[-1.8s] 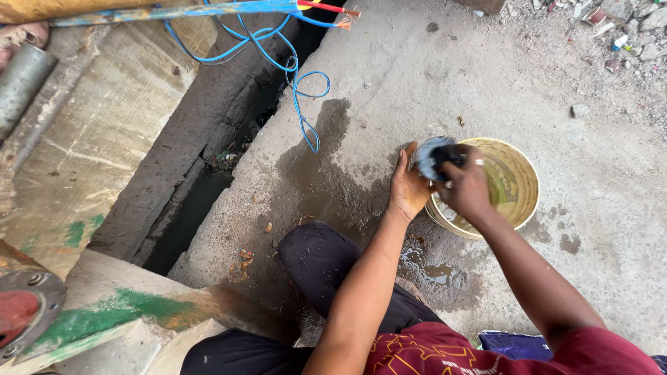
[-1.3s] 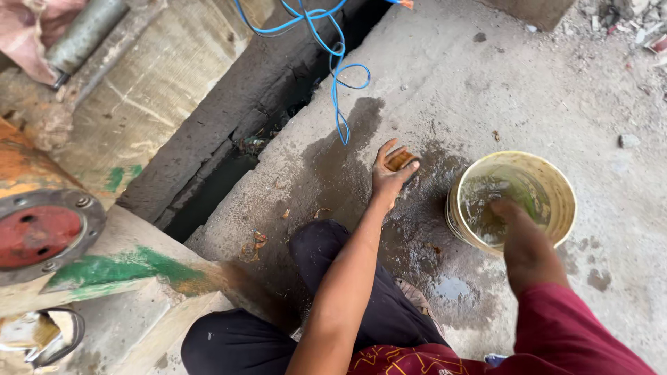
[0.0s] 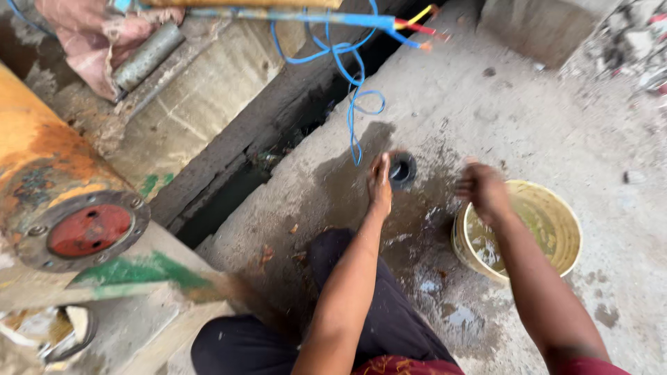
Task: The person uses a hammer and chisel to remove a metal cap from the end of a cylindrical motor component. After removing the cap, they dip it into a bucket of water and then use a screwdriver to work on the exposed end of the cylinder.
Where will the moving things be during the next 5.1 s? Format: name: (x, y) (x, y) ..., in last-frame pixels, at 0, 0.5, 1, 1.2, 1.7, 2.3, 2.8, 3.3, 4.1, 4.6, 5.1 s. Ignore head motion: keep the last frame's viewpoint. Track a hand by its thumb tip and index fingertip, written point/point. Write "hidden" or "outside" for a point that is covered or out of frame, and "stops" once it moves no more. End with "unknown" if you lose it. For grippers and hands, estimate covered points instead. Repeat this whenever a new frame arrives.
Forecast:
rusty metal end cap: (399, 168) (385, 162) (384, 155) (404, 146) (356, 135) (257, 187) (192, 235) (171, 246) (139, 231) (125, 214) (122, 216)
left hand: (383, 157)/(398, 156) (363, 155)/(383, 152) (363, 149)/(385, 145) (398, 150)/(406, 133) (373, 152)/(333, 122) (258, 216)/(219, 199) (208, 264)/(153, 253) (189, 277)/(134, 267) (172, 257)/(131, 253) (167, 240)/(135, 241) (165, 241)/(133, 243)
right hand: (470, 166)/(468, 173) (408, 193)/(390, 160) (395, 179)/(403, 157) (406, 160)/(406, 146) (365, 156)/(379, 124) (277, 198)/(271, 151) (218, 244)/(212, 197) (202, 252)/(195, 207) (165, 248)/(143, 185) (149, 223)/(137, 163) (148, 227)/(144, 164)

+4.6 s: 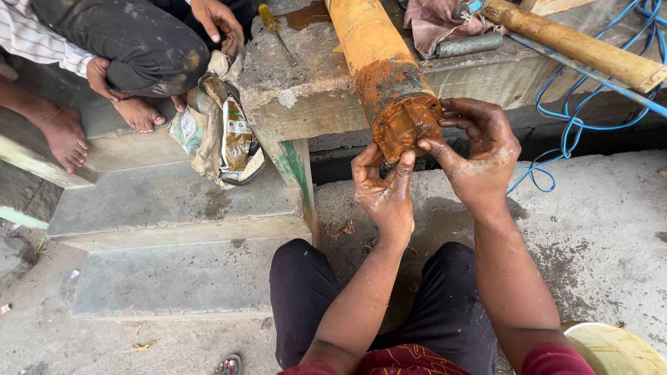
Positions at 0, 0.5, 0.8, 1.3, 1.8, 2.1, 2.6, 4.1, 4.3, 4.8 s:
left hand: (409, 159)/(382, 146) (410, 159)/(382, 147) (412, 158)/(381, 145) (410, 157)/(371, 136) (411, 156)/(372, 131) (408, 157)/(372, 133) (408, 151)/(366, 123) (407, 156)/(363, 124) (414, 163)/(363, 124) (412, 135)/(398, 111)
right hand: (421, 141)/(455, 105) (418, 144)/(461, 108) (420, 142)/(465, 115) (418, 145)/(461, 108) (419, 142)/(466, 108) (419, 142)/(464, 108) (415, 141)/(465, 103) (414, 142)/(439, 106) (413, 143)/(440, 104) (411, 146)/(450, 95)

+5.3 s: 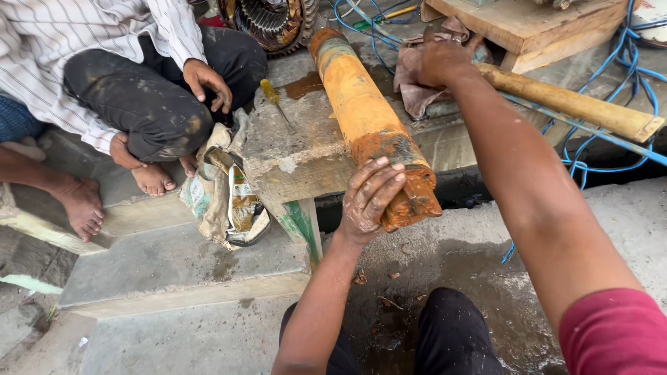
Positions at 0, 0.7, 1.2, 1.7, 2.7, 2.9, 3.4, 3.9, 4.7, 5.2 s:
pink cloth rag: (419, 75) (443, 57) (453, 45) (452, 68) stops
left hand: (412, 198)/(404, 179) (412, 196)/(412, 184) (409, 196)/(412, 186) (412, 199)/(406, 183) (404, 192)/(389, 179) (402, 192)/(389, 180) (408, 196)/(397, 179) (410, 197)/(399, 180) stops
right hand: (412, 65)/(431, 35) (451, 52)/(450, 43) (419, 64)/(404, 60) unknown

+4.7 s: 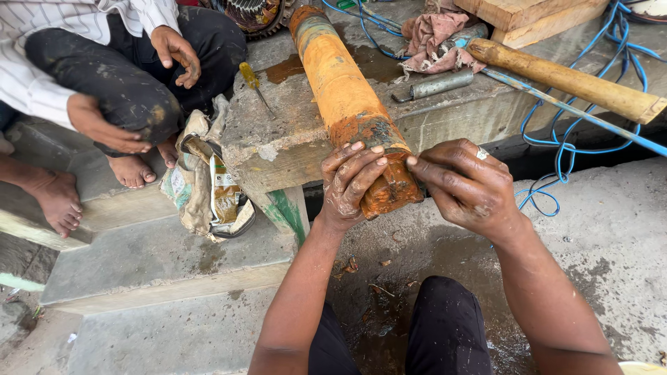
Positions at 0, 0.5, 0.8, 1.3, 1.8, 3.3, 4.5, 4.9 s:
metal hex key: (402, 100) (402, 100) (402, 100) (399, 96) (450, 77) (422, 184) (423, 189) (427, 189)
right hand: (422, 173)/(412, 163) (425, 174)/(411, 162) (423, 169)/(412, 159) (420, 102)/(405, 94) (428, 72)/(457, 42) (431, 214)/(432, 209) (426, 202)/(433, 185) (428, 200)/(434, 186)

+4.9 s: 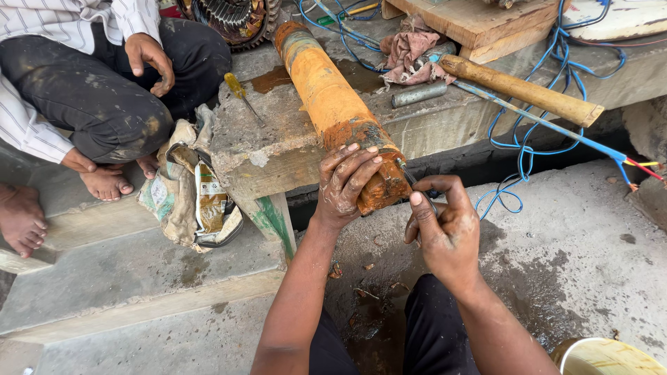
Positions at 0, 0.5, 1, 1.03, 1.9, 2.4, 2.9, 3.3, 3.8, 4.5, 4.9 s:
metal hex key: (415, 186) (418, 192) (417, 190) (418, 189) (416, 193) (419, 191) (413, 188) (411, 189) (412, 194) stops
small metal bolt: (400, 164) (399, 163) (399, 163) (399, 163) (398, 163) (398, 165) (398, 164) (397, 164) (396, 165) (392, 174) (391, 175)
left hand: (389, 184)/(380, 164) (390, 186)/(379, 164) (387, 184)/(378, 165) (388, 184)/(378, 164) (388, 185)/(377, 164) (387, 186)/(377, 166) (389, 186)/(377, 165) (388, 187)/(377, 167) (387, 186)/(377, 170) (379, 200)/(373, 183) (380, 198)/(372, 184)
right hand: (415, 196)/(420, 184) (422, 219)/(414, 192) (415, 232)/(416, 201) (416, 229)/(418, 200) (419, 207)/(429, 202) (419, 203)/(431, 195) (414, 235)/(420, 209) (416, 207)/(422, 210) (423, 219)/(434, 213) (416, 230)/(429, 215) (408, 227)/(427, 216)

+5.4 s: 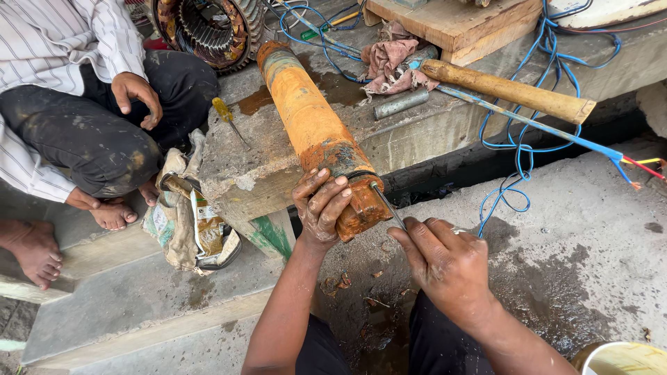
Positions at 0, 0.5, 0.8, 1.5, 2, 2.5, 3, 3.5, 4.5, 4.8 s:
right hand: (390, 235)/(406, 228) (386, 237)/(404, 224) (391, 229)/(402, 245) (400, 241)/(401, 224) (388, 239)/(395, 224) (393, 230)/(405, 213) (398, 240)/(394, 220) (415, 249)/(403, 225) (410, 205)/(423, 190) (415, 221)/(425, 210)

